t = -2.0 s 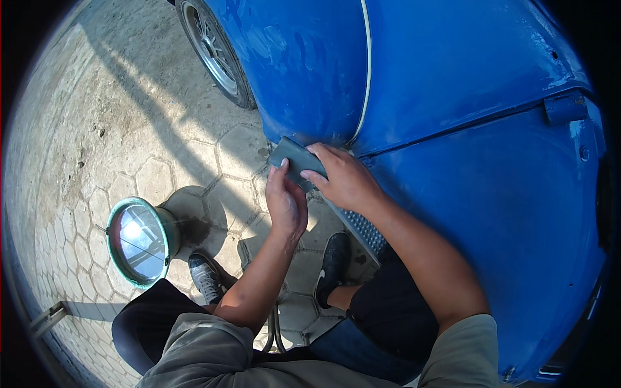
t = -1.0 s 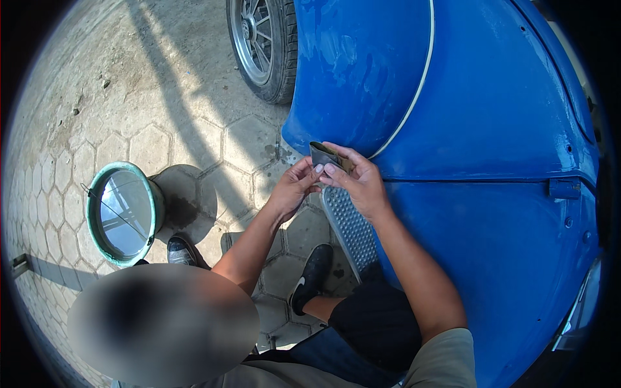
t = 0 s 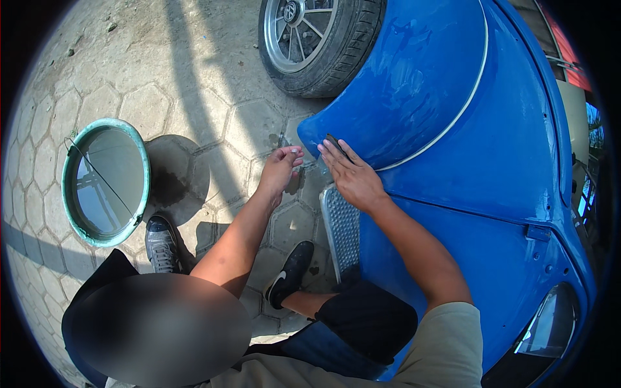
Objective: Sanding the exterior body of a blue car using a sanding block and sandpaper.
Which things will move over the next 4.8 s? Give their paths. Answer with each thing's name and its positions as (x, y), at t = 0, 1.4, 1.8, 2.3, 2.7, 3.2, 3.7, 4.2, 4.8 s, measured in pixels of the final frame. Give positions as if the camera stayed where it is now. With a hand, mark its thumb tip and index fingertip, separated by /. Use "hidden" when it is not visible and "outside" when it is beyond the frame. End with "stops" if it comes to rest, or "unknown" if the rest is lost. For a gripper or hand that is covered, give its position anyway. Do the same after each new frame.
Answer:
gray sandpaper-wrapped sanding block: (333, 150) (347, 155) (339, 155) (342, 158) (345, 161) (345, 146) (348, 142) (313, 163) (370, 147)
left hand: (292, 149)/(298, 148) (289, 156)/(298, 153) (301, 157)/(306, 156) (320, 157)/(321, 150) (319, 156)/(316, 151) (301, 158)/(306, 152) (289, 159)/(296, 154) (287, 153)/(293, 146) (361, 136)/(348, 126)
right hand: (342, 172)/(327, 151) (355, 174)/(343, 148) (341, 177)/(331, 152) (340, 177)/(335, 156) (335, 176)/(330, 155) (340, 151)/(337, 139) (349, 139)/(346, 132) (322, 161)/(317, 157) (382, 143)/(378, 134)

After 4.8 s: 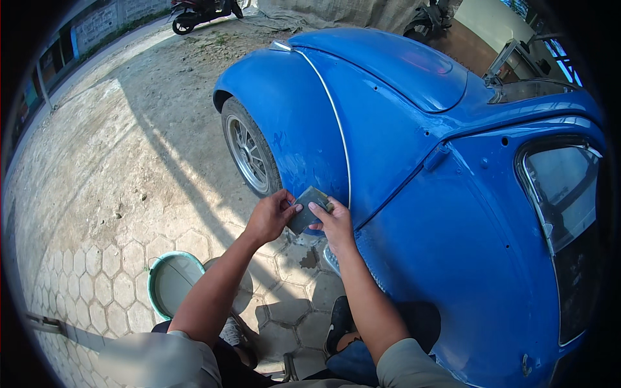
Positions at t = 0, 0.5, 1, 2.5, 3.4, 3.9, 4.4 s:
gray sandpaper-wrapped sanding block: (309, 210) (167, 264) (177, 288) (179, 284) (167, 282) (194, 254) (268, 284)
left hand: (297, 207)/(290, 206) (164, 251)/(162, 247) (167, 280)/(167, 278) (184, 286)/(184, 279) (171, 274)/(170, 269) (200, 254)/(202, 249) (275, 288)/(284, 275)
right hand: (312, 203)/(311, 200) (330, 270)/(326, 248) (338, 269)/(338, 251) (333, 269)/(335, 252) (333, 268)/(336, 251) (310, 271)/(310, 252) (289, 285)/(287, 281)

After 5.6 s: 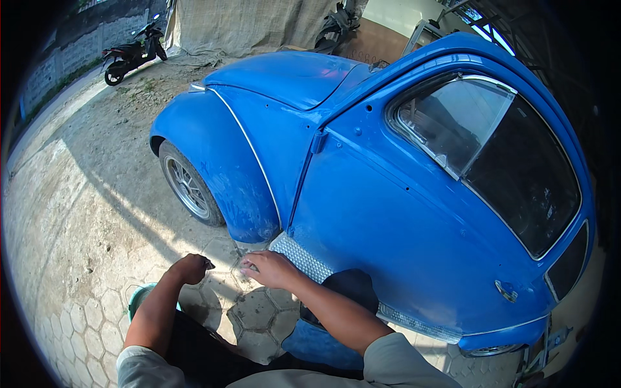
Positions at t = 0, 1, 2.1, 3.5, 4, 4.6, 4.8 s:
gray sandpaper-wrapped sanding block: (208, 264) (293, 132) (294, 144) (298, 132) (292, 138) (274, 145) (305, 119)
left hand: (203, 259)/(205, 257) (291, 142)/(291, 116) (300, 165)/(302, 135) (304, 154)/(307, 123) (290, 165)/(302, 131) (279, 154)/(274, 127) (299, 135)/(300, 104)
right hand: (243, 271)/(247, 263) (268, 266)/(268, 256) (273, 269)/(271, 256) stops

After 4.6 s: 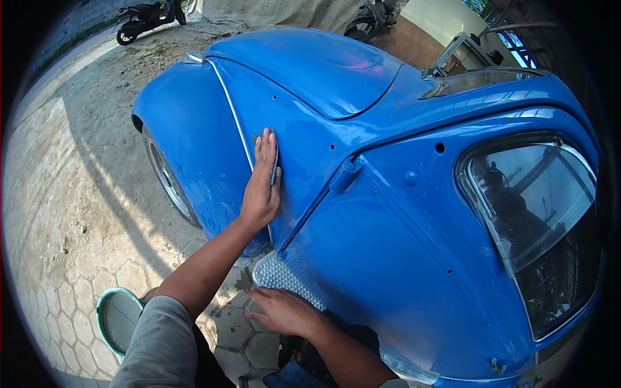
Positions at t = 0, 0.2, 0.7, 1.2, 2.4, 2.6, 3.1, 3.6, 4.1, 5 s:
gray sandpaper-wrapped sanding block: (273, 157) (326, 132) (348, 123) (372, 118) (332, 140) (340, 136) (340, 136) (324, 95) stops
left hand: (279, 170)/(278, 132) (313, 154)/(324, 108) (320, 171)/(369, 127) (339, 164)/(394, 124) (319, 188)/(359, 136) (323, 181)/(363, 130) (328, 182)/(362, 134) (338, 128)/(348, 87) (294, 92)/(287, 64) (332, 123)/(341, 91)

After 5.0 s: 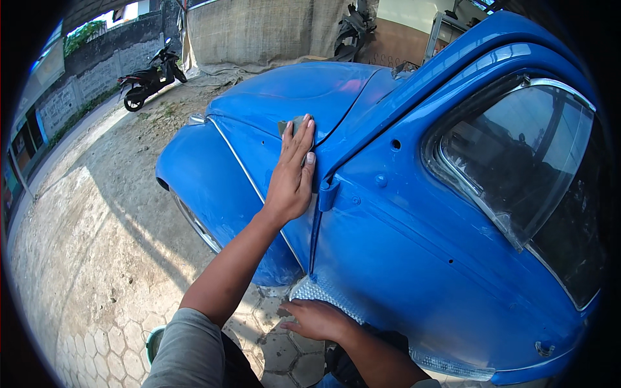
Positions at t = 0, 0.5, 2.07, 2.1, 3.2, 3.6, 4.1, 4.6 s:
gray sandpaper-wrapped sanding block: (295, 133) (281, 113) (256, 180) (252, 191) (263, 304) (252, 291) (229, 277) (230, 250)
left hand: (308, 151)/(308, 120) (303, 127)/(309, 103) (242, 180)/(254, 161) (235, 189)/(250, 170) (317, 384)/outside (308, 375)/(298, 377) (283, 355)/(272, 350) (235, 288)/(229, 273)
right hand: (281, 327)/(282, 308) (280, 324)/(279, 304) (291, 154)/(291, 121) (279, 166)/(281, 134) (279, 309)/(267, 300) (266, 291)/(256, 284) (232, 273)/(228, 265) (238, 249)/(235, 233)

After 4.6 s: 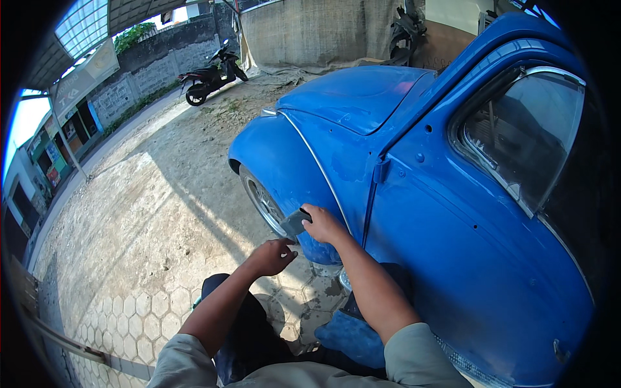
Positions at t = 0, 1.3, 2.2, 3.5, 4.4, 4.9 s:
gray sandpaper-wrapped sanding block: (296, 223) (378, 78) (326, 109) (347, 116) (309, 106) (308, 105)
left hand: (296, 255)/(292, 243) (347, 138)/(341, 115) (322, 236)/(330, 204) (316, 181)/(309, 155) (340, 173)/(328, 151) (301, 157)/(299, 146)
right hand: (303, 222)/(302, 209) (376, 81)/(378, 68) (335, 122)/(324, 111) (360, 130)/(341, 116) (316, 114)/(306, 106) (315, 114)/(306, 106)

